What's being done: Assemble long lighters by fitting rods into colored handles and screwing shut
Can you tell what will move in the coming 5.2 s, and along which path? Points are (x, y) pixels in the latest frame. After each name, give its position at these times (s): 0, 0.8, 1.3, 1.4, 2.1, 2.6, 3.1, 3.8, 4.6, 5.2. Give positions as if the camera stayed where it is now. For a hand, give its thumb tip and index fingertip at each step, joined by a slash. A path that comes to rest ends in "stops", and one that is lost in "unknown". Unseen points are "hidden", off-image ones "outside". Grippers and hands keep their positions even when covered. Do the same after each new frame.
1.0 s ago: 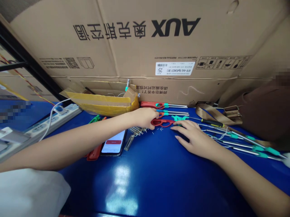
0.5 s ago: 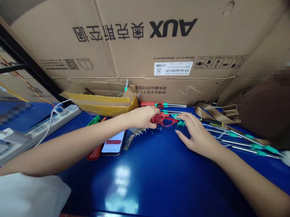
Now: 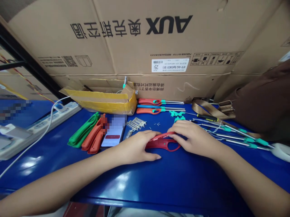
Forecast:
red lighter handle half: (161, 144) (161, 160) (158, 156) (158, 156) (156, 148) (156, 146) (155, 148) (153, 148) (153, 146) (153, 145)
metal lighter rod with wires: hidden hidden hidden hidden hidden (222, 127) (209, 126) (194, 140) (188, 143) (188, 149)
left hand: (161, 159)/(164, 136) (155, 168)/(158, 156) (152, 163)/(152, 152) (153, 162)/(153, 150) (151, 152)/(152, 147) (151, 152)/(152, 145) (151, 155)/(151, 146) (149, 152)/(149, 147) (150, 150)/(149, 145) (149, 149)/(149, 144)
right hand: (171, 135)/(168, 137) (175, 124)/(176, 127) (179, 123)/(178, 125) (186, 121)/(185, 122) (221, 130)/(215, 129) (211, 127)/(212, 129) (189, 122)/(191, 124) (185, 140)/(182, 139) (178, 145)/(179, 145) (174, 151)/(178, 151)

